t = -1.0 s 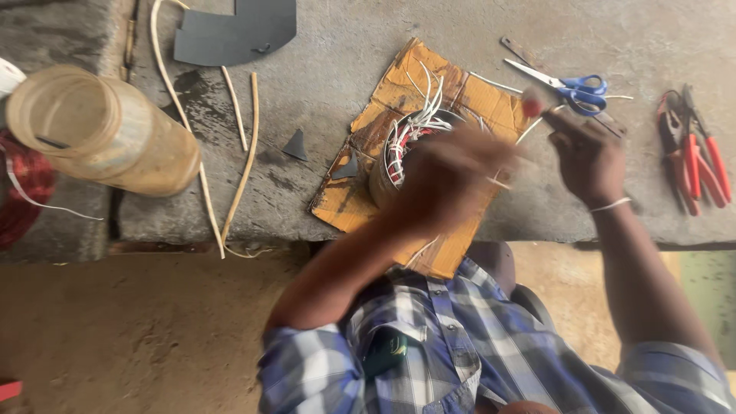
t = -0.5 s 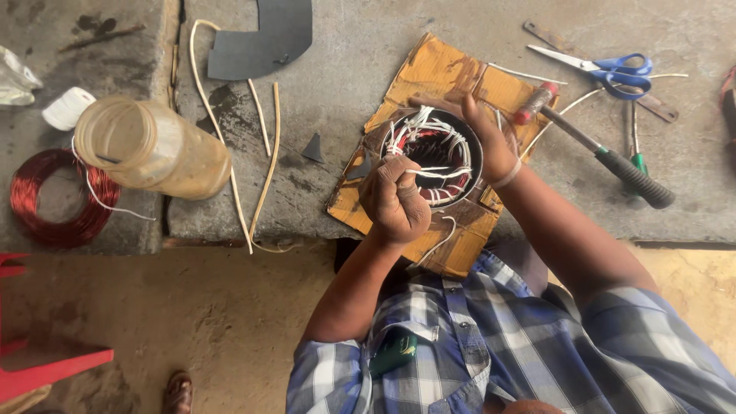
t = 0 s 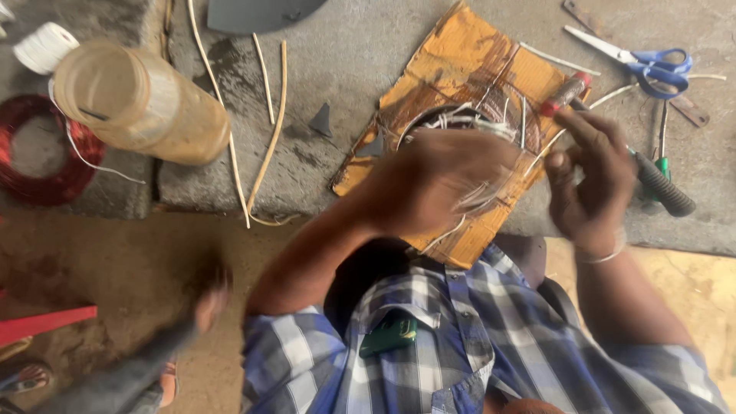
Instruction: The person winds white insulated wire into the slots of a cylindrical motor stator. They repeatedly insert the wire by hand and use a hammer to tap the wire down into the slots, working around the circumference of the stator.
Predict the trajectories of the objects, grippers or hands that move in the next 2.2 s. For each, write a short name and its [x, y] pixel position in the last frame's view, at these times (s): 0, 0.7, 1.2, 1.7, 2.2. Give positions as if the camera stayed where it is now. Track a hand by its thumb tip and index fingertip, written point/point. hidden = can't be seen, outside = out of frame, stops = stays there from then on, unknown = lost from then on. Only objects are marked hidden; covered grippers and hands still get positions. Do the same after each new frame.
cylindrical motor stator: [453, 159] [461, 159] [457, 157] [457, 161] [465, 151]
white winding wire: [477, 195] [476, 182] [486, 174] [471, 175] [463, 138]
left hand: [500, 171]/[510, 170] [467, 181]/[462, 174] [474, 173]/[472, 163] [462, 155]/[455, 139] [485, 78]/[489, 28]
right hand: [553, 154]/[565, 114] [484, 213]/[491, 210] [488, 208]/[494, 206] [494, 199]/[488, 206] [500, 182]/[497, 185]

